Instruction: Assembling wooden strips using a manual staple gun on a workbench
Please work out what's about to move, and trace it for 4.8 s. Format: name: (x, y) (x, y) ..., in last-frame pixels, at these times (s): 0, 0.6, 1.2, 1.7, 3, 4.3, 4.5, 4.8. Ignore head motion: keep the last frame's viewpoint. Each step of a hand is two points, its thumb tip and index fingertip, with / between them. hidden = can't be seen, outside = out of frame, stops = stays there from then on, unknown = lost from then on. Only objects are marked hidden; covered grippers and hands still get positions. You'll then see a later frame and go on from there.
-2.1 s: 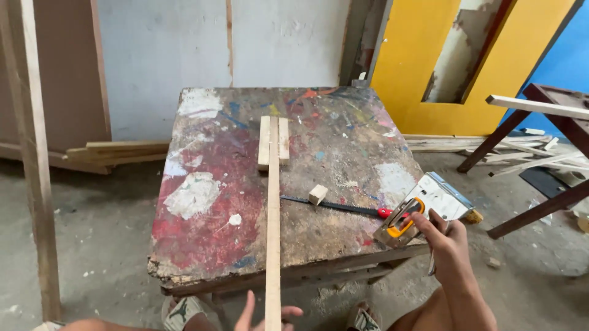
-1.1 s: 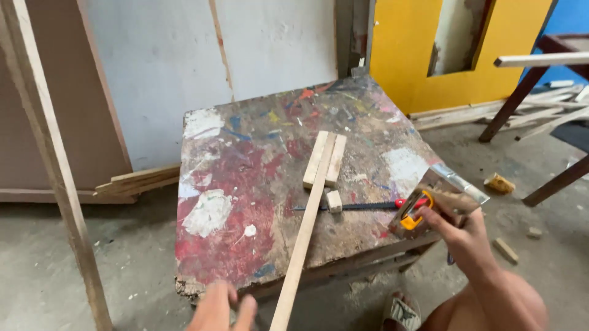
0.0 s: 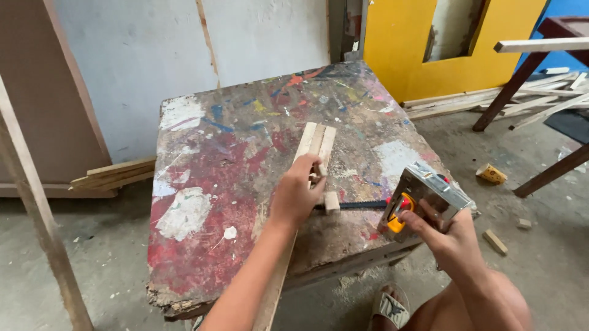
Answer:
long wooden strip with two short blocks at its end: (289, 237) (286, 257) (287, 253) (287, 252) (287, 255) (218, 242) (217, 262) (222, 260)
left hand: (323, 178)/(321, 168) (320, 196)/(316, 180) (309, 188)/(321, 187) (307, 181)/(316, 189) (318, 186)/(292, 181) (296, 196)/(273, 195) (293, 214)/(275, 212) (299, 219)/(283, 195)
right hand: (403, 216)/(415, 191) (407, 214)/(406, 213) (407, 215)/(409, 212) (406, 216)/(413, 200) (407, 219)/(410, 202) (410, 222)/(419, 200) (410, 223)/(413, 205) (408, 223)/(414, 206)

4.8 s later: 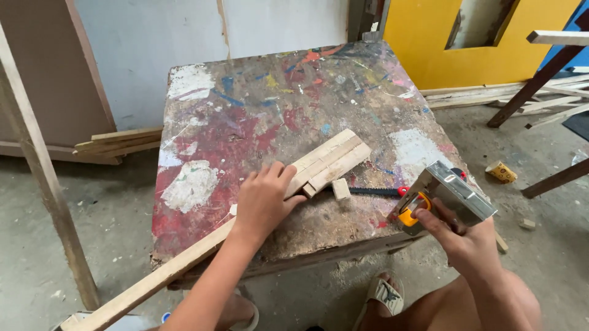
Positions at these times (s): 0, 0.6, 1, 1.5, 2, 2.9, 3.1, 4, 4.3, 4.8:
long wooden strip with two short blocks at its end: (224, 234) (218, 244) (211, 255) (213, 257) (183, 268) (198, 272) (200, 269) (196, 280) (200, 274) (199, 274)
metal staple gun with orange grip: (442, 199) (396, 242) (354, 244) (359, 234) (413, 244) (438, 239) (424, 232) (366, 201) (395, 224) (376, 240)
left hand: (305, 199)/(291, 174) (308, 212)/(287, 199) (303, 223)/(281, 201) (300, 217)/(278, 216) (291, 219)/(284, 219) (299, 235)/(286, 203) (295, 226)/(291, 207) (296, 239)/(293, 222) (297, 230)/(292, 210) (295, 222)/(288, 206)
right hand: (420, 212)/(427, 195) (399, 257)/(411, 255) (362, 265)/(365, 250) (374, 254)/(375, 244) (402, 263)/(412, 260) (434, 261)/(451, 274) (423, 261)/(423, 253) (378, 218)/(374, 193) (395, 224)/(406, 236) (375, 239)/(397, 244)

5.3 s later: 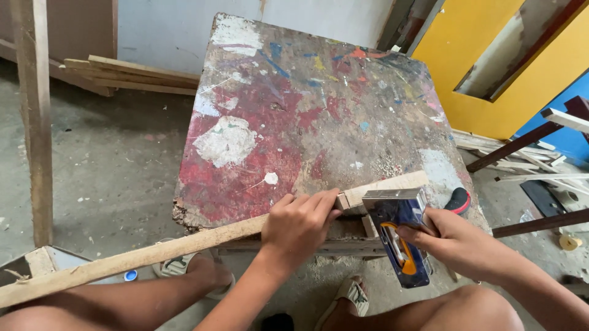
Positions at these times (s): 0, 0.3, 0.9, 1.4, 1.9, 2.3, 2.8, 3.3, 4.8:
long wooden strip with two short blocks at its end: (228, 233) (229, 233) (230, 232) (226, 233) (222, 235) (222, 236) (224, 237) (239, 231) (267, 241)
metal staple gun with orange grip: (400, 233) (400, 232) (401, 231) (396, 227) (396, 227) (398, 231) (391, 237) (415, 236) (397, 204)
left hand: (339, 208)/(336, 191) (342, 206)/(337, 191) (339, 207)/(338, 188) (337, 204)/(338, 186) (343, 211)/(337, 190) (343, 211)/(340, 193) (317, 202)/(340, 190) (368, 194)/(357, 175) (355, 197)/(345, 180)
right hand: (399, 230)/(412, 243) (399, 233)/(402, 242) (398, 232)/(417, 241) (393, 226)/(402, 235) (392, 228)/(413, 239) (389, 232)/(406, 243) (387, 240)/(410, 252) (406, 228)/(435, 246) (392, 208)/(404, 216)

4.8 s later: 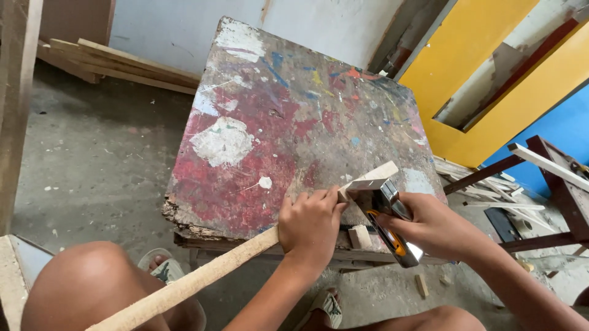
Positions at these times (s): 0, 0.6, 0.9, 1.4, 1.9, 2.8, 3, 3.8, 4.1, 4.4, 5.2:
long wooden strip with two short blocks at its end: (256, 246) (254, 248) (253, 243) (253, 249) (254, 250) (250, 255) (248, 258) (241, 269) (239, 269) (236, 271) (243, 258)
metal staple gun with orange grip: (387, 217) (388, 215) (382, 213) (384, 212) (390, 215) (387, 214) (389, 214) (389, 214) (390, 214) (389, 214) (409, 224)
left hand: (346, 207)/(337, 191) (343, 207)/(330, 199) (340, 202)/(327, 186) (345, 204)/(332, 196) (345, 209)/(334, 193) (322, 208)/(333, 197) (323, 209)/(333, 200) (327, 206)/(333, 207) (331, 204)/(334, 206) (332, 200)/(333, 211) (326, 202)/(330, 203)
right hand: (382, 221)/(392, 229) (380, 215)/(397, 224) (376, 214)/(396, 221) (378, 213)/(391, 221) (382, 216)/(402, 223) (376, 230)/(397, 228) (377, 229)/(389, 224) (370, 225)/(369, 218) (369, 223)/(364, 208) (370, 225)/(376, 223) (419, 236)/(433, 230)

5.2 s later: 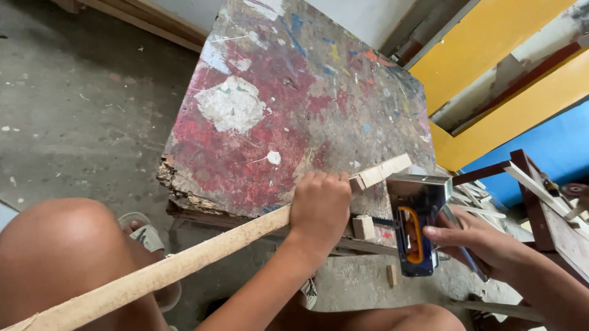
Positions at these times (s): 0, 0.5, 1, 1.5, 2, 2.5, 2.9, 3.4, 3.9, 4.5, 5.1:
long wooden strip with two short blocks at its end: (239, 236) (239, 237) (233, 246) (232, 245) (235, 244) (232, 246) (229, 242) (227, 221) (215, 231) (216, 236) (213, 241)
metal staple gun with orange grip: (417, 221) (413, 220) (401, 217) (402, 215) (404, 214) (402, 209) (417, 227) (410, 232) (383, 200) (373, 203) (365, 202)
left hand: (336, 187)/(339, 189) (326, 199)/(330, 191) (329, 198)/(328, 196) (330, 202)/(328, 197) (330, 200)/(328, 196) (330, 194)/(333, 192) (332, 202)/(330, 187) (339, 197)/(312, 177) (321, 189)/(319, 189) stops
right hand: (427, 234)/(441, 230) (410, 234)/(412, 225) (400, 226)/(406, 230) (395, 224)/(405, 228) (383, 224)/(389, 220) (373, 212)/(393, 216) (413, 231)/(426, 237) (398, 241)/(405, 250) (381, 204)/(395, 206) (356, 196)/(371, 208) (341, 202)/(362, 208)

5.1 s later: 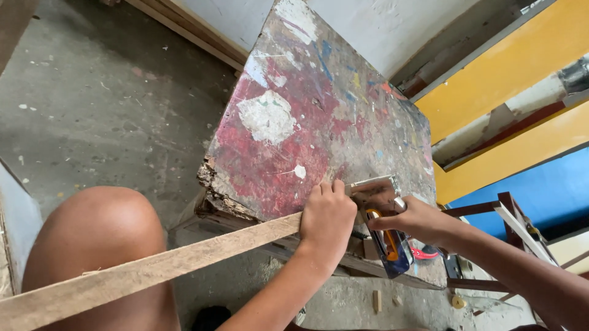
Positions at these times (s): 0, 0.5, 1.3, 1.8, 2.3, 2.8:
right hand: (362, 220)/(379, 228) (360, 211)/(376, 222) (380, 222)/(385, 229) (384, 220)/(393, 229) (365, 221)/(388, 229) (358, 207)/(381, 225)

